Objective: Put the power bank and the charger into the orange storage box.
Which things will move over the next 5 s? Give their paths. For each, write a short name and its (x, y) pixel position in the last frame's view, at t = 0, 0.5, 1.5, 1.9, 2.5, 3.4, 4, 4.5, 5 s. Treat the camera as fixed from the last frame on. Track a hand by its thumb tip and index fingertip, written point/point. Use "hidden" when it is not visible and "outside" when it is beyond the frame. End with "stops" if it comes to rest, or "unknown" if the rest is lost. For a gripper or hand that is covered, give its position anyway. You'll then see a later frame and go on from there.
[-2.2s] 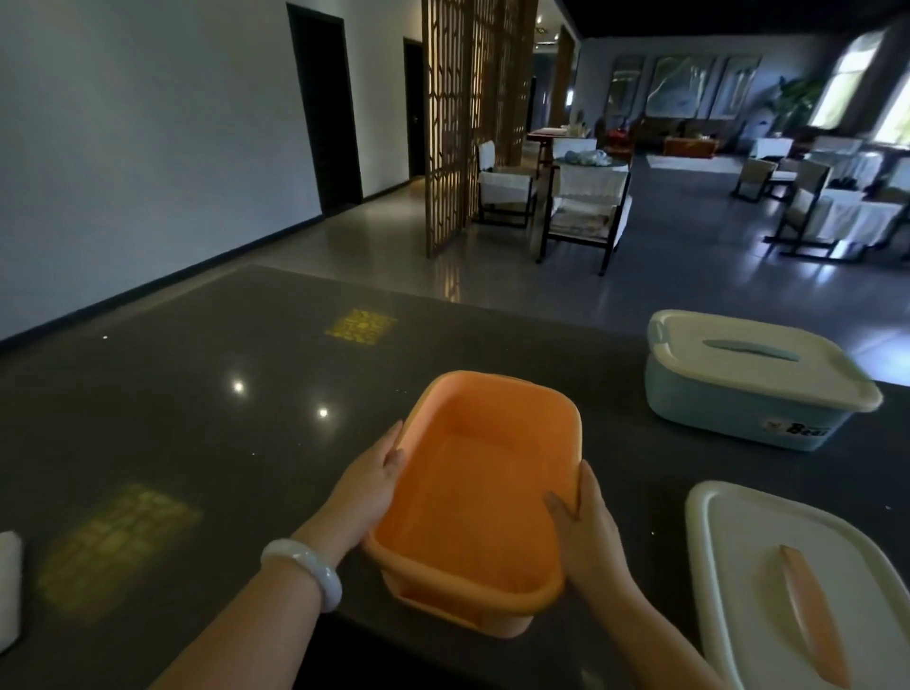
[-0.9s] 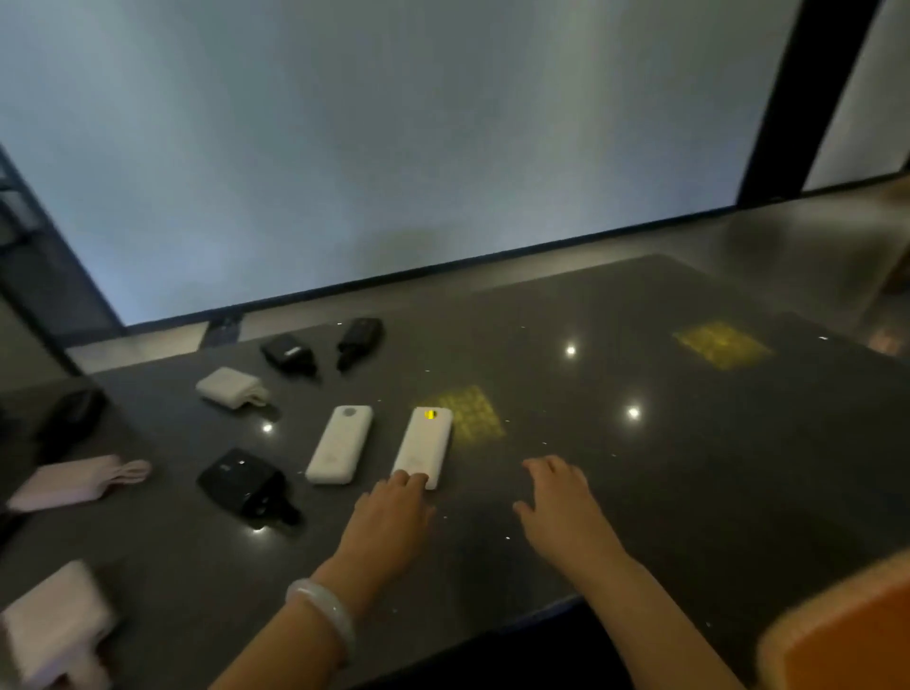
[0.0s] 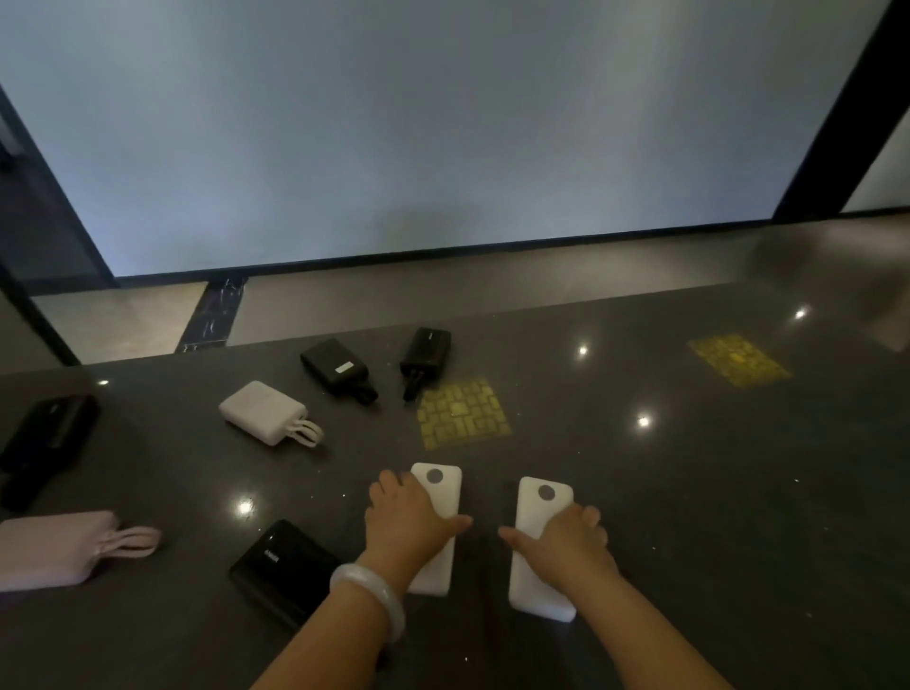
long white power bank with round display: (543, 546) (534, 555) outside outside outside outside hidden hidden hidden
long white power bank with round display: (435, 524) (439, 524) outside outside outside outside outside outside outside
left hand: (469, 516)/(406, 470) (470, 537)/(411, 476) outside outside outside outside outside outside outside
right hand: (499, 526)/(574, 500) (507, 549)/(573, 519) outside outside outside outside outside outside outside

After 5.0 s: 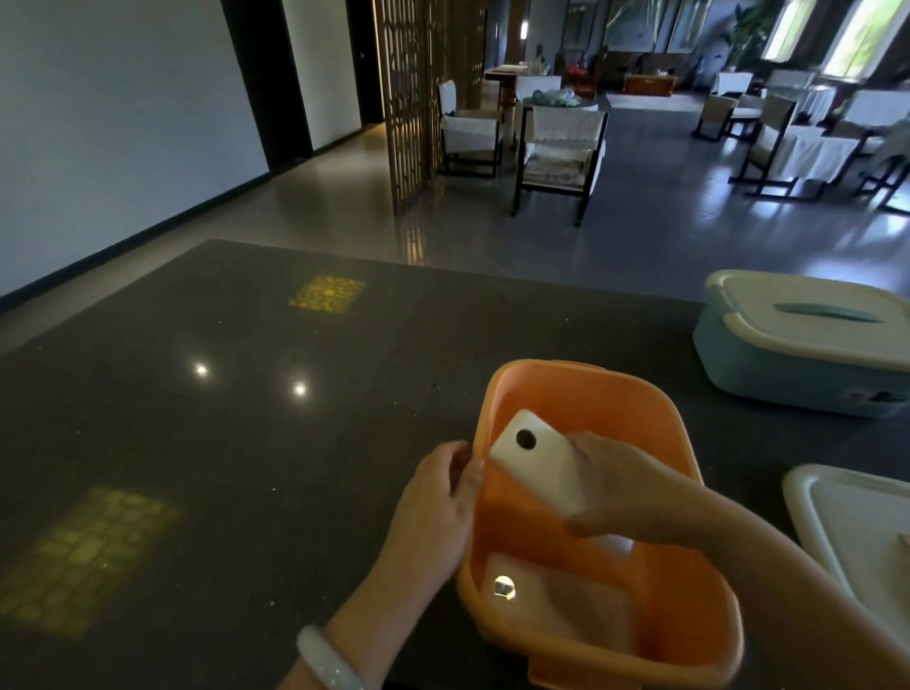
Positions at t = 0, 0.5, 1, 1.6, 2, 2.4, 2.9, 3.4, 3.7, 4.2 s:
long white power bank with round display: (556, 479) (553, 569) (565, 594) (572, 604) (571, 602) (576, 602) (566, 601) stops
left hand: (488, 458)/(472, 434) (481, 465)/(468, 452) (484, 468)/(474, 457) (482, 469)/(468, 454) (480, 466)/(470, 453) (486, 468)/(487, 471) (336, 523)/(301, 480) outside unknown
right hand: (553, 527)/(543, 443) (565, 615)/(526, 542) (572, 588)/(532, 550) (579, 590)/(534, 561) (576, 589)/(535, 564) (566, 575)/(528, 546) (418, 436)/(381, 426) outside outside outside

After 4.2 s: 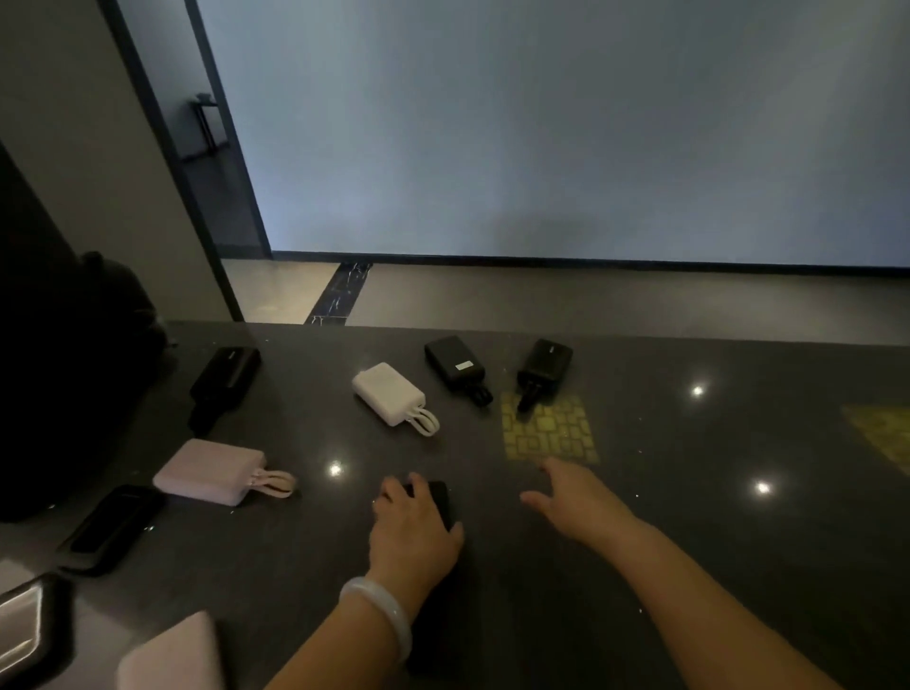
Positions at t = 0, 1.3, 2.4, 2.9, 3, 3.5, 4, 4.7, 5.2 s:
glossy black power bank with strap: (546, 364) (545, 427) outside hidden hidden outside hidden hidden hidden
glossy black power bank with strap: (429, 509) (476, 477) (721, 561) outside outside outside outside outside hidden
left hand: (466, 525)/(417, 468) (506, 458)/(466, 414) (818, 627)/(731, 550) unknown
right hand: (520, 491)/(537, 461) (535, 458)/(570, 411) outside unknown

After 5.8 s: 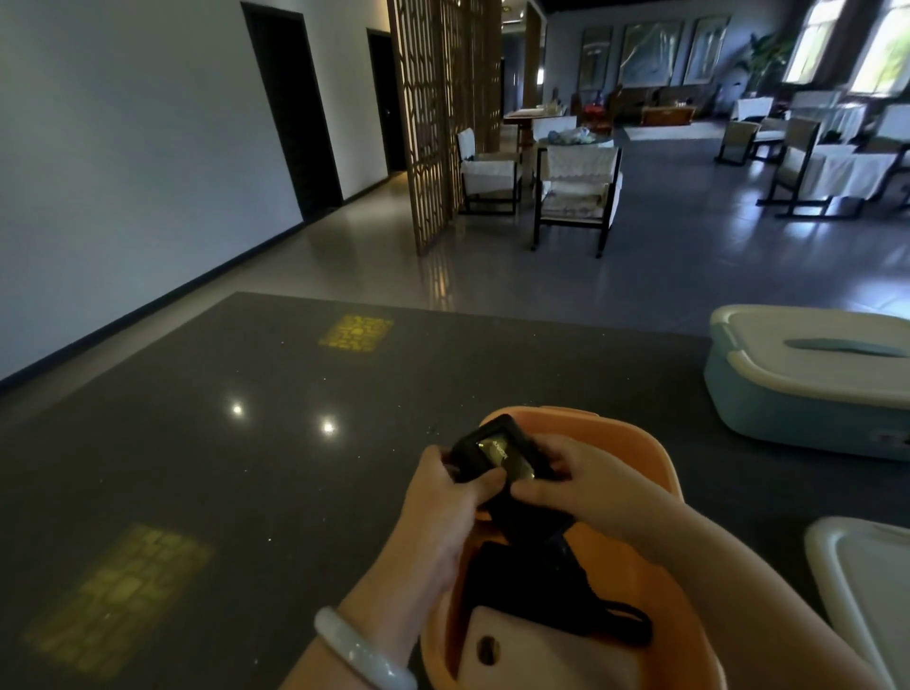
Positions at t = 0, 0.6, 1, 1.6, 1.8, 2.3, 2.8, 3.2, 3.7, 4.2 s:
glossy black power bank with strap: (509, 475) (524, 550) (526, 563) (527, 573) (526, 574) (526, 571) (524, 582) stops
left hand: (504, 476)/(483, 455) (471, 493)/(486, 487) (467, 498)/(478, 494) (464, 497)/(464, 475) (465, 498)/(463, 475) (463, 496)/(464, 475) (390, 532)/(390, 497) outside outside outside
right hand: (509, 491)/(500, 466) (540, 593)/(508, 533) (537, 564)/(511, 529) (533, 573)/(507, 542) (531, 575)/(507, 543) (533, 576)/(505, 543) (475, 455)/(464, 442) (150, 576)/(128, 565) outside outside

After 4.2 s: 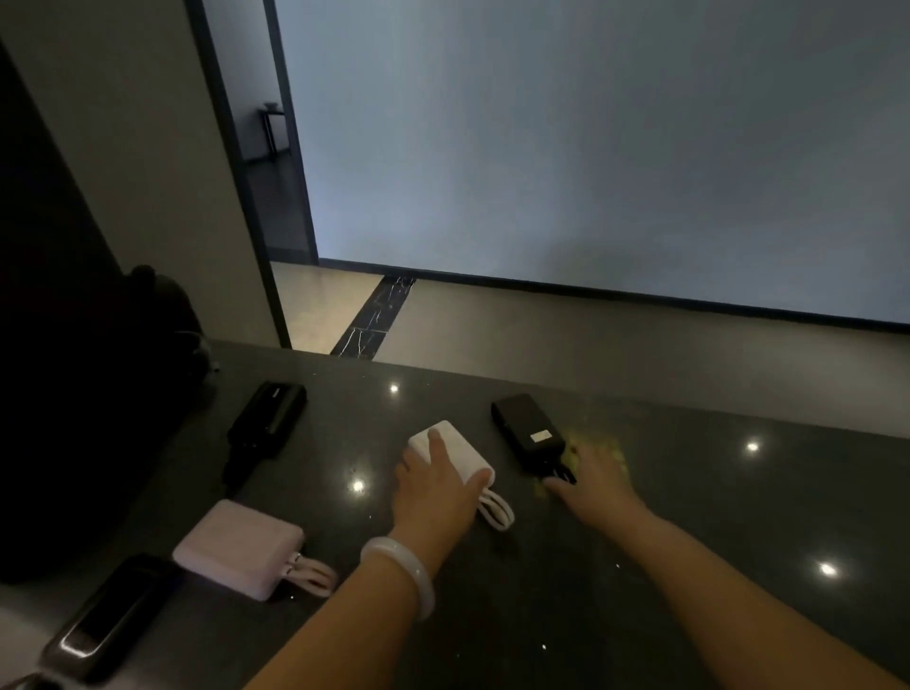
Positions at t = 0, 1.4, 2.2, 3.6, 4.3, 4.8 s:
black power bank with white sticker: (528, 430) outside hidden hidden hidden hidden
small white power bank with loop cable: (451, 458) outside hidden hidden hidden hidden
left hand: (486, 471)/(433, 425) outside unknown
right hand: (543, 478)/(570, 443) outside unknown

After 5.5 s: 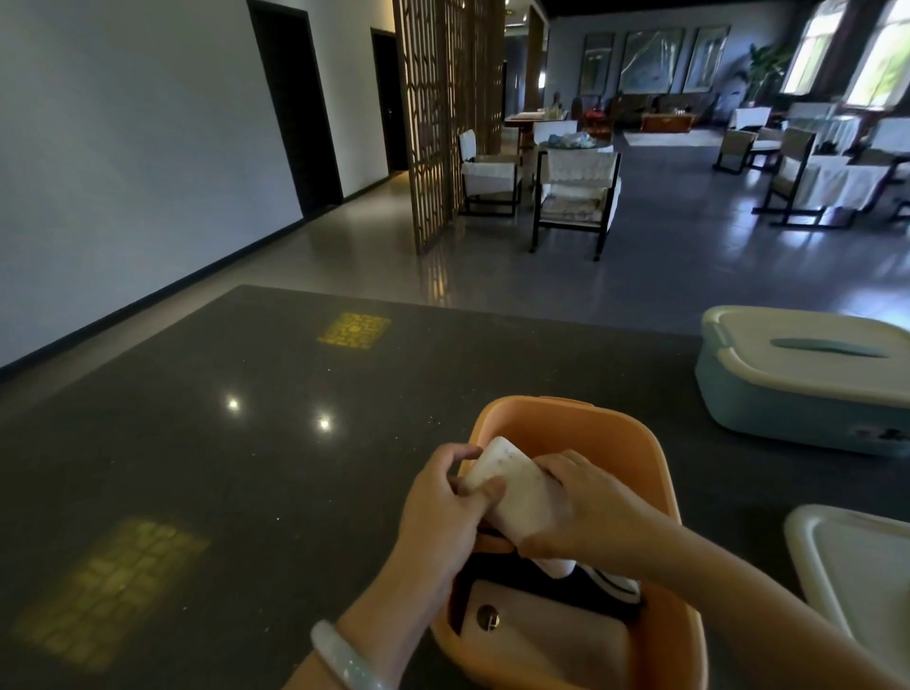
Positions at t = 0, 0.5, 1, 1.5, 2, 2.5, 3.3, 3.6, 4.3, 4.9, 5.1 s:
small white power bank with loop cable: (519, 502) (513, 595) (518, 616) (519, 618) (526, 619) hidden hidden hidden hidden hidden hidden
left hand: (499, 471)/(485, 442) (459, 494)/(454, 481) (458, 494)/(457, 485) (459, 495)/(468, 503) (458, 495)/(475, 507) (198, 567)/(177, 534) unknown
right hand: (511, 547)/(514, 461) (512, 643)/(501, 545) (526, 668)/(501, 563) (530, 670)/(503, 564) (520, 572)/(508, 510) (306, 498)/(266, 478) unknown

